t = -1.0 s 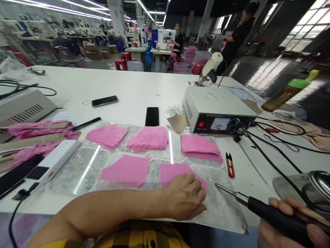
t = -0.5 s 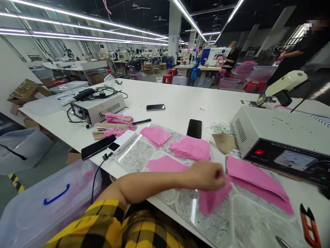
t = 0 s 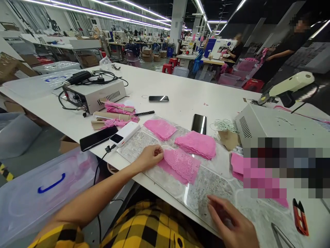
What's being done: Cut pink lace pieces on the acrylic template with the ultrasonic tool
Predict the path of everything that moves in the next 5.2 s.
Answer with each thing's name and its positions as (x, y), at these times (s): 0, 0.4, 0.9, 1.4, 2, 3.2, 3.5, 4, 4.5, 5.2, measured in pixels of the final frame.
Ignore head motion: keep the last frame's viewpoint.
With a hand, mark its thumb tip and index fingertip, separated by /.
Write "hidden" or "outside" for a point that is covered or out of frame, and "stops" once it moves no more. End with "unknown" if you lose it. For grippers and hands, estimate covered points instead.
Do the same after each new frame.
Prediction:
bonded pink lace panel: (181, 164) (175, 161) (170, 162) (171, 163) (171, 163) (170, 164) (171, 164) (170, 161) (171, 152) (155, 128)
bonded pink lace panel: (170, 169) (170, 169) (170, 169) (173, 168) (173, 169) (173, 170) (173, 170) (172, 167) (175, 157) (158, 132)
left hand: (162, 155)/(162, 158) (159, 154)/(160, 156) (152, 159)/(155, 161) (152, 160)/(154, 162) (153, 159)/(154, 162) (147, 162)/(152, 160) (152, 164)/(154, 164) (154, 163)/(153, 162) (155, 140)/(154, 142) (150, 124)/(152, 121)
right hand: (209, 210)/(207, 203) (192, 180)/(190, 180) (188, 181)/(185, 181) (188, 183)/(187, 187) (188, 179)/(188, 184) (189, 187)/(186, 186) (189, 188)/(186, 185) (190, 180)/(190, 185) (192, 148)/(197, 156) (164, 138)/(165, 143)

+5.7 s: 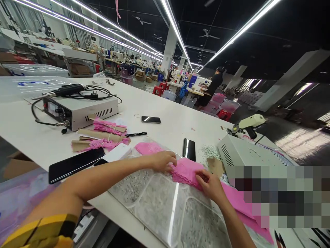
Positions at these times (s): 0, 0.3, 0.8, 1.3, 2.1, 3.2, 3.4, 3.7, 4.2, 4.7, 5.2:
pink lace piece: (186, 168) (188, 169) (189, 168) (168, 197) (168, 194) stops
pink lace piece: hidden hidden hidden hidden hidden (179, 173) (178, 172) (180, 173) (208, 169) (253, 234) outside
right hand: (196, 173)/(194, 173) (197, 176)/(194, 174) (199, 176)/(195, 173) (185, 207)/(177, 205) (187, 176)/(183, 173) (176, 168)/(177, 172) (175, 167)/(178, 172) (183, 162)/(184, 168) (211, 162)/(209, 164) outside outside

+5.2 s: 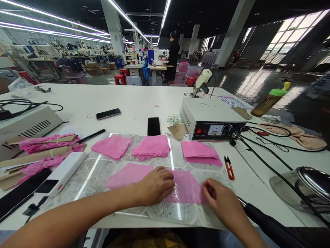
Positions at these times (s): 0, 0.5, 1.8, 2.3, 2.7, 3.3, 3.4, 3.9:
plain pink mesh piece: hidden hidden (197, 148) (185, 184) (183, 186) (192, 186) stops
left hand: (173, 186)/(173, 187) (194, 155)/(192, 152) (193, 148)/(192, 147) (175, 188)/(171, 190) (171, 192)/(167, 195) (189, 197)/(189, 193) (190, 198)/(191, 194) (191, 197)/(189, 197)
right hand: (203, 187)/(205, 191) (205, 174)/(206, 178) (204, 151)/(202, 148) (200, 194)/(191, 193) (198, 200)/(189, 199) (208, 188)/(208, 190) (208, 187)/(209, 192) (210, 191)/(211, 195)

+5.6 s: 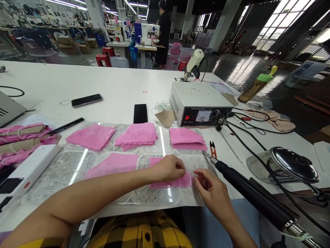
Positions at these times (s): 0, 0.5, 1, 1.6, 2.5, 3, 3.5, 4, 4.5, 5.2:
plain pink mesh piece: hidden hidden hidden hidden (121, 169) (119, 170) (108, 176) (117, 173) (115, 173) (110, 168)
left hand: (182, 173)/(185, 176) (180, 175)/(179, 179) (180, 173)/(177, 176) (175, 174)/(173, 173) (105, 160)/(104, 161) (102, 159)/(102, 160) (87, 173)/(90, 173) (103, 183)/(112, 171) (100, 184)/(109, 174) (153, 187)/(164, 179)
right hand: (194, 177)/(192, 174) (185, 178)/(183, 170) (191, 175)/(191, 175) (188, 172)/(190, 173) unknown

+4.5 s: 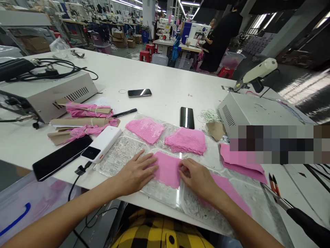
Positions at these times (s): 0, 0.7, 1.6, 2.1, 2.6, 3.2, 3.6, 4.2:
black ultrasonic cutting tool: (312, 231) (312, 231) (312, 231) (312, 231) outside outside outside outside
left hand: (153, 174)/(159, 167) (205, 199)/(217, 195) (203, 196)/(207, 193) (230, 208)/(240, 209) (226, 209)/(235, 209) (229, 212)/(240, 213) (229, 211)/(240, 214) (232, 212)/(240, 214)
right hand: (183, 168)/(181, 168) (265, 219)/(257, 208) (258, 226)/(253, 218) (283, 240)/(278, 235) (328, 234)/outside outside outside outside

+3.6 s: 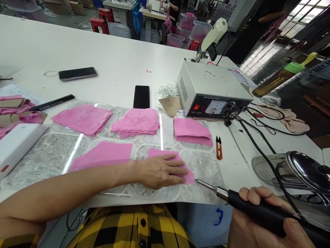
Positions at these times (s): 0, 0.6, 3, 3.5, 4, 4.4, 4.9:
black ultrasonic cutting tool: (268, 214) (269, 218) hidden hidden (170, 188) (162, 186) (150, 182)
left hand: (175, 184)/(185, 183) (176, 184)/(185, 183) (138, 176)/(152, 178) (137, 175)/(152, 177) (107, 180)/(122, 170) (106, 181)/(120, 170) (107, 187)/(121, 170)

